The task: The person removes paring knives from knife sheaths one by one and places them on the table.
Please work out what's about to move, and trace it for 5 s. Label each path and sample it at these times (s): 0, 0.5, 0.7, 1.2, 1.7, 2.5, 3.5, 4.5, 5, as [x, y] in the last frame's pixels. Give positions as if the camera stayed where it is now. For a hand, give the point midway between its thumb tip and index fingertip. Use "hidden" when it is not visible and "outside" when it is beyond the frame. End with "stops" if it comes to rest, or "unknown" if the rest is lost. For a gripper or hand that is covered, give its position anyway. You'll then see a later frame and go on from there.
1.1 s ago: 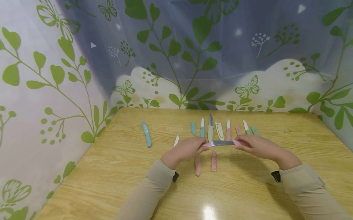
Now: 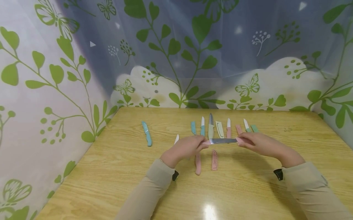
large pink knife with steel blade: [208, 142] [208, 142] [208, 141] [207, 137] [213, 146] [225, 158] hidden [228, 162] [228, 162]
large pink slotted sheath: [241, 141] [242, 141] [243, 140] [250, 134] [249, 148] [246, 162] stops
left hand: [206, 144] [206, 144] [205, 144] [203, 141] [208, 158] [223, 164] unknown
right hand: [234, 141] [235, 140] [236, 139] [242, 135] [242, 150] [237, 154] stops

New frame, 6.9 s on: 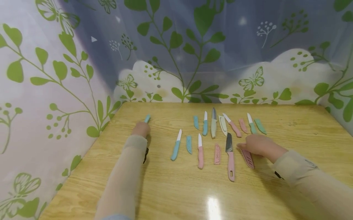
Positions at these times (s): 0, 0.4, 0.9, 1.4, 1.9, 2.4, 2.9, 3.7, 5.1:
blue paring knife with white blade: [146, 123] [150, 117] [178, 114] [204, 123] [216, 132] [218, 136] stops
blue knife sheath: [149, 118] [154, 112] [187, 107] [217, 119] [227, 130] [226, 136] [228, 136] [230, 136] [232, 137]
right hand: [240, 148] [237, 131] [228, 125] [228, 126] [225, 129] [222, 136] [222, 136] stops

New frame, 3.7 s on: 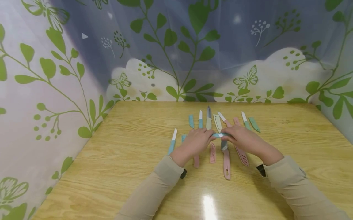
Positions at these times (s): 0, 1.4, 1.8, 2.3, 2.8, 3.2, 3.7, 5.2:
blue knife sheath: [226, 135] [227, 135] [227, 135] [228, 135] [229, 134] [230, 133] [231, 132] [235, 131]
right hand: [218, 136] [219, 137] [220, 136] [220, 136] [221, 136] [222, 136] [224, 136] [227, 134]

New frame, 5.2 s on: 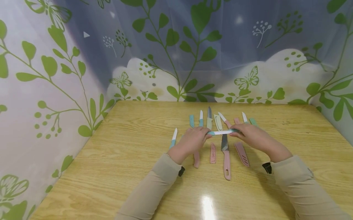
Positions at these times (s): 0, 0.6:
blue knife sheath: [236, 131] [242, 126]
right hand: [228, 134] [233, 128]

